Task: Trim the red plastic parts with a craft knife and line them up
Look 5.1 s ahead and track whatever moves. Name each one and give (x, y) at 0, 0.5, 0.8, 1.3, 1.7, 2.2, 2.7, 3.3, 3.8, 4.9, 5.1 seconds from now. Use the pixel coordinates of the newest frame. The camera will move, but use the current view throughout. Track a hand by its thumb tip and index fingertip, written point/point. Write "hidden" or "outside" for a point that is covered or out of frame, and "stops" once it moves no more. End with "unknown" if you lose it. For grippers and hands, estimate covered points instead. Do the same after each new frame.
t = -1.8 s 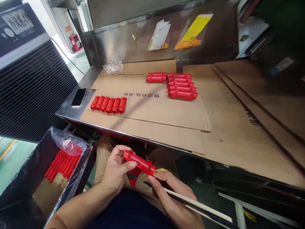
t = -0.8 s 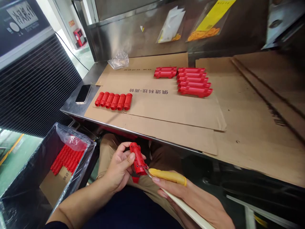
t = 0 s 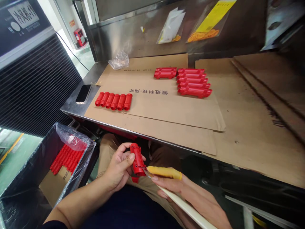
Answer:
craft knife with long cream handle: (183, 205) (193, 201) (176, 207) (175, 208) (223, 226) (182, 205) (180, 205) (182, 207) (174, 208) (194, 209) (190, 212)
left hand: (136, 154)/(134, 148) (135, 153)/(131, 143) (136, 154)/(134, 145) (137, 154)/(136, 147) (135, 152)/(131, 144) (135, 160)/(127, 153) stops
right hand: (160, 191)/(150, 183) (168, 184)/(161, 176) (162, 194)/(150, 185) (159, 190)/(144, 185) outside/(163, 228) (161, 182)/(155, 174) (162, 185)/(154, 178) (163, 188)/(156, 178) (160, 186)/(148, 176) (166, 185)/(158, 178) (165, 187)/(154, 180)

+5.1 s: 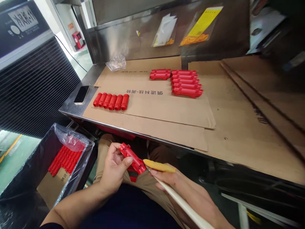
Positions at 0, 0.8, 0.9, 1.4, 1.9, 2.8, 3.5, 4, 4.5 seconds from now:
craft knife with long cream handle: (182, 203) (187, 199) (184, 200) (184, 200) (192, 200) (210, 200) (216, 200) (213, 201) (190, 200)
left hand: (132, 157)/(124, 151) (133, 159)/(125, 151) (133, 159)/(125, 151) (132, 160)/(124, 152) (130, 155)/(123, 150) (136, 164)/(128, 155) (136, 163)/(128, 154) (135, 162)/(126, 153) (133, 161)/(125, 153)
right hand: (160, 182)/(149, 175) (161, 176)/(154, 170) (160, 179)/(153, 172) (158, 178)/(152, 174) unknown

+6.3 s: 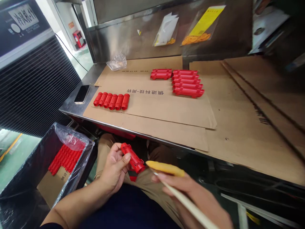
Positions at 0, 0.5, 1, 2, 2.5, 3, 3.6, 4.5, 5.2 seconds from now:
craft knife with long cream handle: (181, 201) (186, 199) (170, 198) (202, 174) (187, 195) (177, 198) (179, 199) (179, 199) (171, 203)
red plastic tube part: (132, 158) (136, 160) (137, 163) (142, 174) (130, 157) (132, 160) (133, 161) (130, 159) (131, 158)
left hand: (131, 153)/(125, 150) (135, 162)/(128, 154) (142, 170)/(133, 161) (139, 166)/(144, 155) (131, 160)/(127, 150) (134, 162)/(130, 153) (134, 163)/(131, 154) (130, 160)/(127, 152) (130, 156)/(126, 144)

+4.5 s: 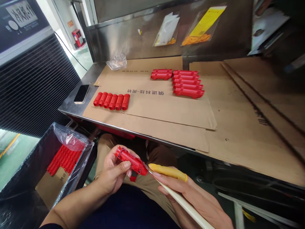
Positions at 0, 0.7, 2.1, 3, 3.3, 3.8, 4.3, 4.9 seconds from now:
craft knife with long cream handle: (181, 202) (174, 206) (194, 196) (203, 185) (178, 194) (178, 192) (178, 194) (179, 196)
red plastic tube part: (132, 161) (132, 160) (133, 159) (136, 164) (139, 166) (141, 171) (142, 172) (140, 169)
left hand: (131, 162)/(128, 153) (132, 158)/(127, 145) (131, 160)/(124, 142) (130, 161)/(128, 146) (138, 166)/(132, 151) (141, 172)/(133, 154) stops
right hand: (162, 186)/(152, 175) (158, 181)/(148, 183) (158, 174)/(153, 168) (167, 158)/(162, 154) (154, 173)/(146, 166) (152, 172)/(145, 166) (153, 174)/(146, 167) (155, 177)/(147, 170)

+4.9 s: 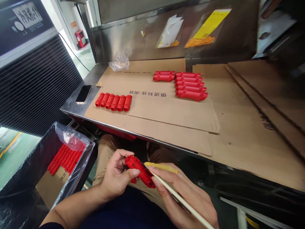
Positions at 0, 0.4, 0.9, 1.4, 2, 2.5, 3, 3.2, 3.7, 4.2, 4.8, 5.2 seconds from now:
craft knife with long cream handle: (181, 200) (181, 200) (179, 199) (182, 198) (210, 200) (204, 205) (189, 199) (188, 196) (188, 195) (187, 197) (183, 199) (215, 191)
red plastic tube part: (141, 171) (143, 173) (142, 172) (140, 168) (143, 171) (146, 175) (146, 172) (146, 171) (146, 170) (147, 171) (147, 172) (149, 175)
left hand: (141, 172)/(133, 157) (143, 174)/(135, 157) (145, 176)/(136, 157) (141, 172)/(130, 155) (136, 167)/(133, 151) (143, 176)/(137, 157) (144, 173)/(138, 154) (145, 172)/(139, 153) (144, 170)/(138, 152) (144, 170)/(139, 152) stops
right hand: (157, 179)/(149, 171) (160, 182)/(151, 172) (155, 179)/(147, 170) (159, 177)/(152, 170) (182, 189)/(174, 182) (171, 175)/(163, 168) (167, 183)/(157, 175) (166, 181)/(155, 173) (166, 179)/(155, 171) (166, 180)/(156, 172) (164, 180)/(155, 173) (176, 175)/(166, 168)

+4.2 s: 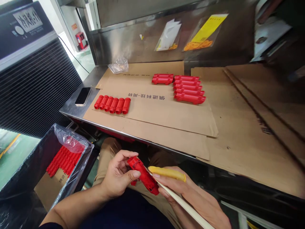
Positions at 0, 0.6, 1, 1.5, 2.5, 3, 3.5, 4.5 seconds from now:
craft knife with long cream handle: (182, 203) (179, 205) (210, 197) (177, 204) (165, 207) (240, 197) (232, 207) (187, 204)
red plastic tube part: (143, 176) (144, 177) (146, 180) (147, 179) (142, 177) (150, 165) (193, 184) (165, 181)
left hand: (141, 174)/(137, 156) (142, 174)/(137, 156) (140, 172)/(139, 156) (145, 179)/(139, 160) (145, 178)/(138, 160) (150, 152)/(146, 140) (174, 174)/(168, 154) (160, 181)/(151, 161)
right hand: (162, 185)/(152, 177) (160, 185)/(151, 178) (173, 180)/(163, 173) (161, 188)/(152, 175) (154, 186)/(142, 174) (210, 174)/(200, 163) (206, 191)/(198, 177) (176, 186)/(164, 179)

